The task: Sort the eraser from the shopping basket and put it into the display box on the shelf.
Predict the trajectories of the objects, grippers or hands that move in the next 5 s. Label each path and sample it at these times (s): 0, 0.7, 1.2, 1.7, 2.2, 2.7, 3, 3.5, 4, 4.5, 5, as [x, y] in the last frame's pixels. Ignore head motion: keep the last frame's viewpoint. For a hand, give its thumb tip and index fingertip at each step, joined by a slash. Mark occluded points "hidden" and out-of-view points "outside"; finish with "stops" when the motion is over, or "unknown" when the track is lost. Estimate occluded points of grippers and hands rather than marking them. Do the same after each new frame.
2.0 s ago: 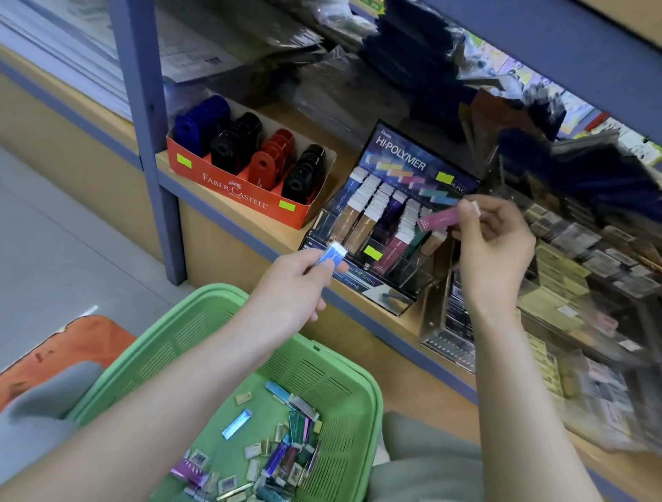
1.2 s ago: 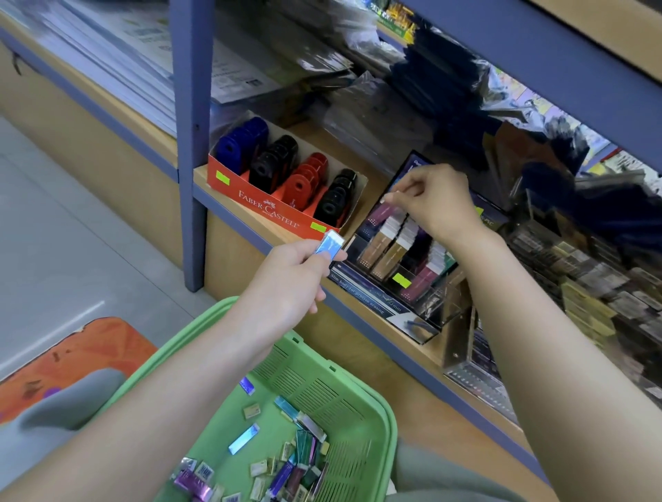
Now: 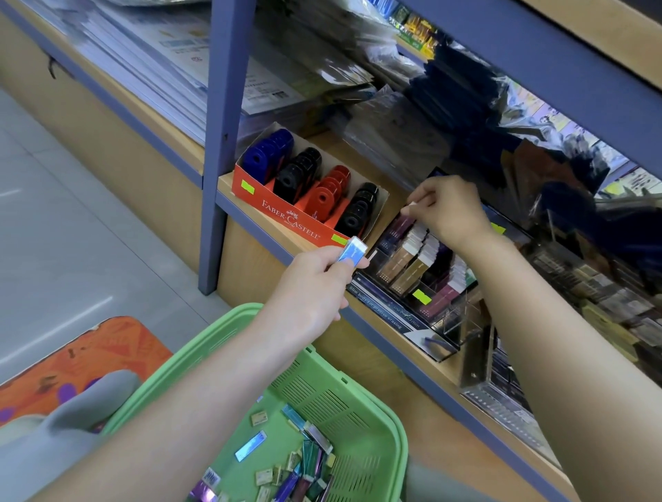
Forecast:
pink slim eraser: [399, 228] [403, 224] [390, 236] [395, 231] [395, 231] [395, 231] [395, 231] [404, 224] [403, 203] [397, 219] [393, 243]
blue slim eraser: [352, 253] [354, 252] [349, 253] [361, 279] [464, 265] [491, 241] [469, 213] [450, 211] [410, 224] [409, 216] [408, 219]
left hand: [345, 251]/[372, 253] [346, 251]/[376, 252] [340, 259]/[365, 248] [368, 273]/[363, 258] [393, 274]/[401, 263] [391, 278]/[402, 236] [406, 237]/[405, 220] [400, 225]/[406, 218] [401, 185]/[408, 187] [399, 203]/[407, 204] [397, 227]/[400, 232]
right hand: [400, 210]/[405, 206] [402, 208]/[408, 203] [389, 216]/[397, 202] [369, 294]/[361, 284] [476, 269]/[472, 263] [509, 224]/[504, 224] [486, 204]/[484, 202] [464, 203]/[464, 202] [421, 207]/[424, 206] [410, 202]/[414, 199] [409, 204]/[411, 205]

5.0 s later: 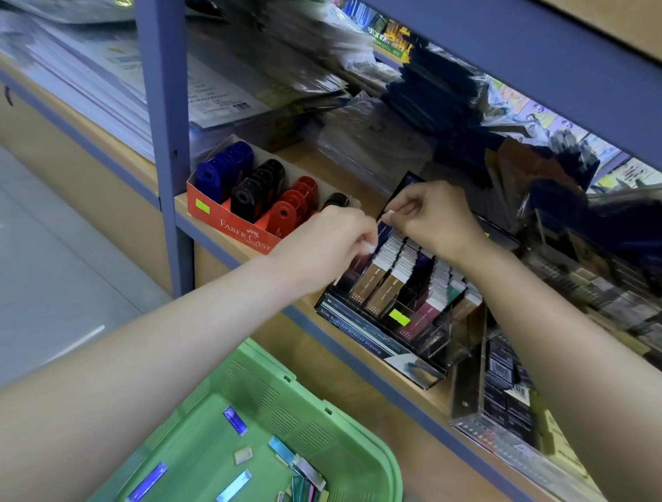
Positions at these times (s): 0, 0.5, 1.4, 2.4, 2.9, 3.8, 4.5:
magenta slim eraser: hidden hidden hidden outside outside [184, 494] [191, 487]
left hand: [368, 240]/[373, 246] [339, 293]/[360, 268] [205, 407]/[211, 388] [114, 465]/[108, 419] [108, 469]/[104, 422] [185, 492]/[186, 501] [190, 492]/[196, 492]
right hand: [383, 214]/[385, 215] [374, 232]/[377, 226] [341, 372]/[341, 363] outside outside [267, 467]/[269, 454] outside/[287, 480]

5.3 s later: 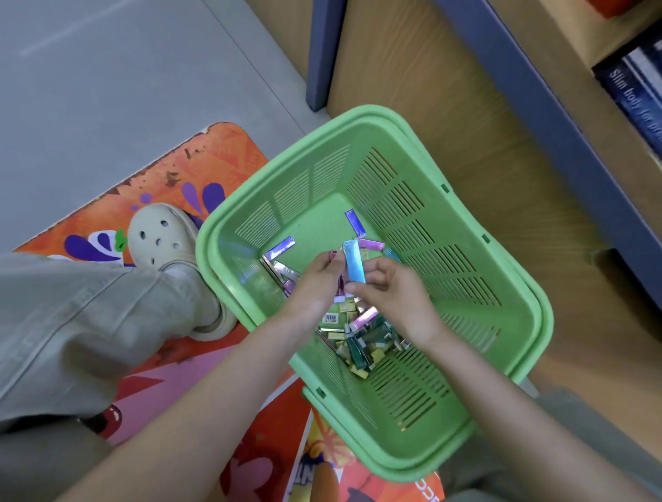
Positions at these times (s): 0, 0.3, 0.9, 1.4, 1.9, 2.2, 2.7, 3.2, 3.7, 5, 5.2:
teal slim eraser: [354, 263] [311, 258] [309, 263] [313, 266] [308, 273] [306, 274] [330, 278] [410, 313] outside outside outside
teal slim eraser: hidden hidden hidden hidden hidden hidden [367, 286] [481, 315] outside outside outside
silvery bronze slim eraser: hidden hidden hidden hidden hidden hidden hidden [450, 349] outside outside outside
left hand: [345, 255]/[357, 259] [330, 245]/[334, 250] [328, 258]/[334, 262] [334, 259]/[340, 266] [328, 265]/[333, 270] [328, 268]/[329, 272] [349, 273]/[353, 277] [464, 331]/[458, 319] outside outside outside
right hand: [346, 289]/[351, 276] [352, 267]/[343, 270] [357, 335]/[373, 309] [347, 350]/[377, 312] [354, 346]/[370, 328] [355, 340]/[370, 335] [359, 292]/[367, 274] [481, 318]/[461, 308] outside outside outside

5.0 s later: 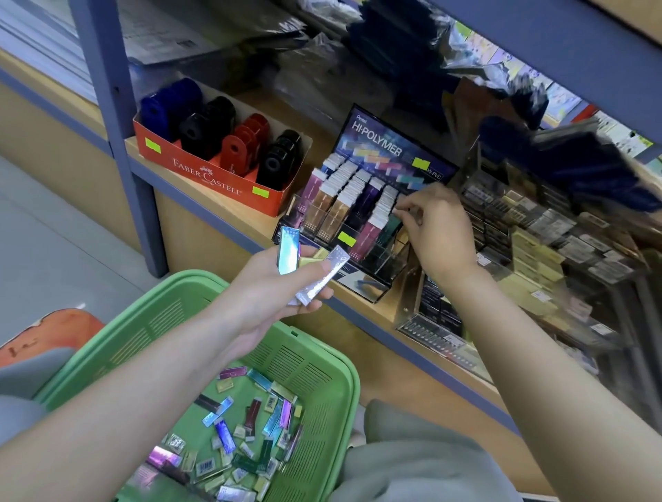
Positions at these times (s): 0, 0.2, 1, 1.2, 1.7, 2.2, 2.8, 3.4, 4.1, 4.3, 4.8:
magenta slim eraser: hidden hidden hidden hidden hidden hidden hidden hidden [426, 354] [450, 364] [420, 355]
teal slim eraser: [289, 255] [287, 250] [296, 268] [302, 272] [351, 319] [375, 322] [389, 341] [388, 347] [414, 351] [439, 360] [409, 340]
silvery bronze slim eraser: [323, 275] [320, 270] [323, 285] [325, 292] [372, 341] [393, 346] [406, 367] [404, 372] [433, 376] [461, 387] [463, 384]
small yellow eraser: [319, 256] [317, 251] [357, 290] [441, 270] [525, 357] [525, 370] [518, 369] [530, 376] hidden hidden hidden
small yellow eraser: hidden hidden [335, 289] [336, 297] [382, 345] [403, 350] [419, 371] [416, 376] [448, 382] [450, 378] [459, 368]
left hand: [333, 262]/[325, 255] [330, 257]/[325, 253] [337, 275]/[335, 287] [340, 285]/[338, 296] [387, 333]/[386, 343] [411, 340]/[405, 346] [424, 358]/[421, 366] [423, 365]/[418, 371] [452, 370]/[447, 372] [483, 377]/[475, 382] [459, 351]/[452, 351]
right hand: [397, 210]/[400, 207] [411, 199]/[398, 192] [352, 296]/[350, 274] [438, 275]/[444, 260] [519, 362]/[519, 352] [533, 377]/[529, 368] [517, 360]/[524, 363] [524, 370]/[532, 374] [516, 348]/[513, 341] [461, 386]/[462, 349] [451, 392]/[460, 378]

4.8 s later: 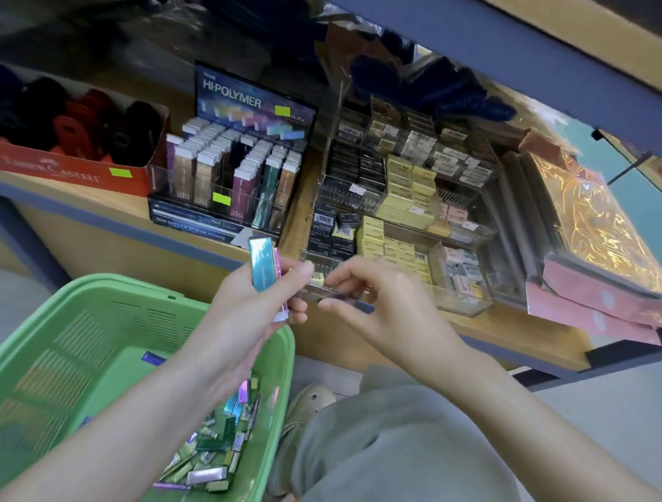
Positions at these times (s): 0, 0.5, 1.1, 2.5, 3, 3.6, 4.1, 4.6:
magenta slim eraser: [278, 277] [148, 229] hidden hidden [176, 246] [307, 261] hidden hidden
teal slim eraser: [264, 267] [131, 238] [94, 220] [147, 242] [160, 257] [293, 265] [330, 263] [331, 264]
silvery bronze slim eraser: [329, 293] [276, 213] [284, 163] [277, 185] stops
small yellow eraser: [316, 278] [188, 249] [145, 229] [193, 244] [219, 252] [377, 257] [422, 247] [419, 250]
left hand: [311, 264]/[309, 266] [183, 224]/[184, 229] [129, 202]/[140, 209] [175, 216]/[191, 236] [207, 241]/[217, 258] [333, 276]/[334, 260] [363, 270]/[362, 266] [359, 272]/[362, 269]
right hand: [318, 302]/[324, 288] [264, 219]/[274, 205] [282, 145]/[289, 139] [189, 259]/[187, 231] [205, 262]/[204, 250] [366, 272]/[366, 244] [424, 239]/[418, 237] [423, 246]/[422, 241]

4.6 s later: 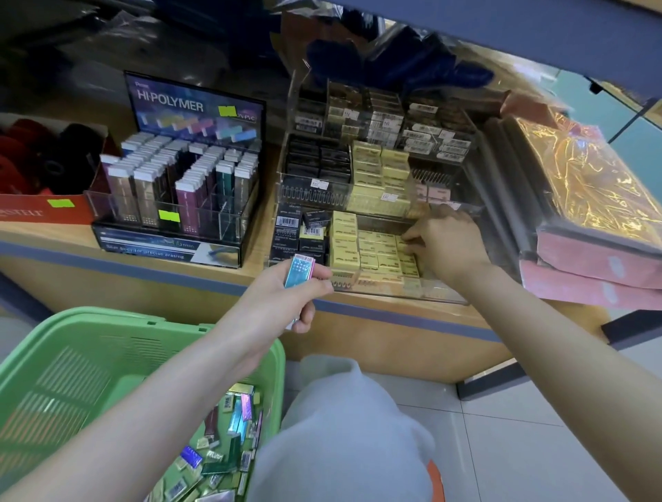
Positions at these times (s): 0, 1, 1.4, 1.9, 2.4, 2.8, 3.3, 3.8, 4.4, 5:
magenta slim eraser: hidden [227, 280] [185, 276] [130, 271] [75, 265] [113, 272] [82, 268] [56, 249] [45, 242] [58, 275]
teal slim eraser: [299, 274] [262, 304] [213, 242] [230, 194] hidden hidden hidden hidden hidden hidden
gold slim eraser: hidden [215, 297] [142, 296] [101, 287] [99, 271] [115, 300] [124, 300] [122, 174] [142, 203] [123, 206]
left hand: [330, 279]/[334, 275] [246, 271]/[259, 276] [145, 277]/[156, 277] [92, 268]/[107, 266] [90, 255]/[107, 254] [116, 274]/[137, 278] [116, 266]/[121, 262] [54, 248]/[78, 233] [42, 245]/[47, 230] [80, 273]/[33, 258]
right hand: [407, 240]/[406, 233] [269, 306]/[276, 300] [199, 242]/[204, 226] [226, 175]/[225, 172] [211, 163]/[212, 151] [107, 279]/[100, 265] [112, 316]/[115, 313] [131, 157]/[127, 162] [137, 185]/[142, 175] [82, 298]/[54, 268]

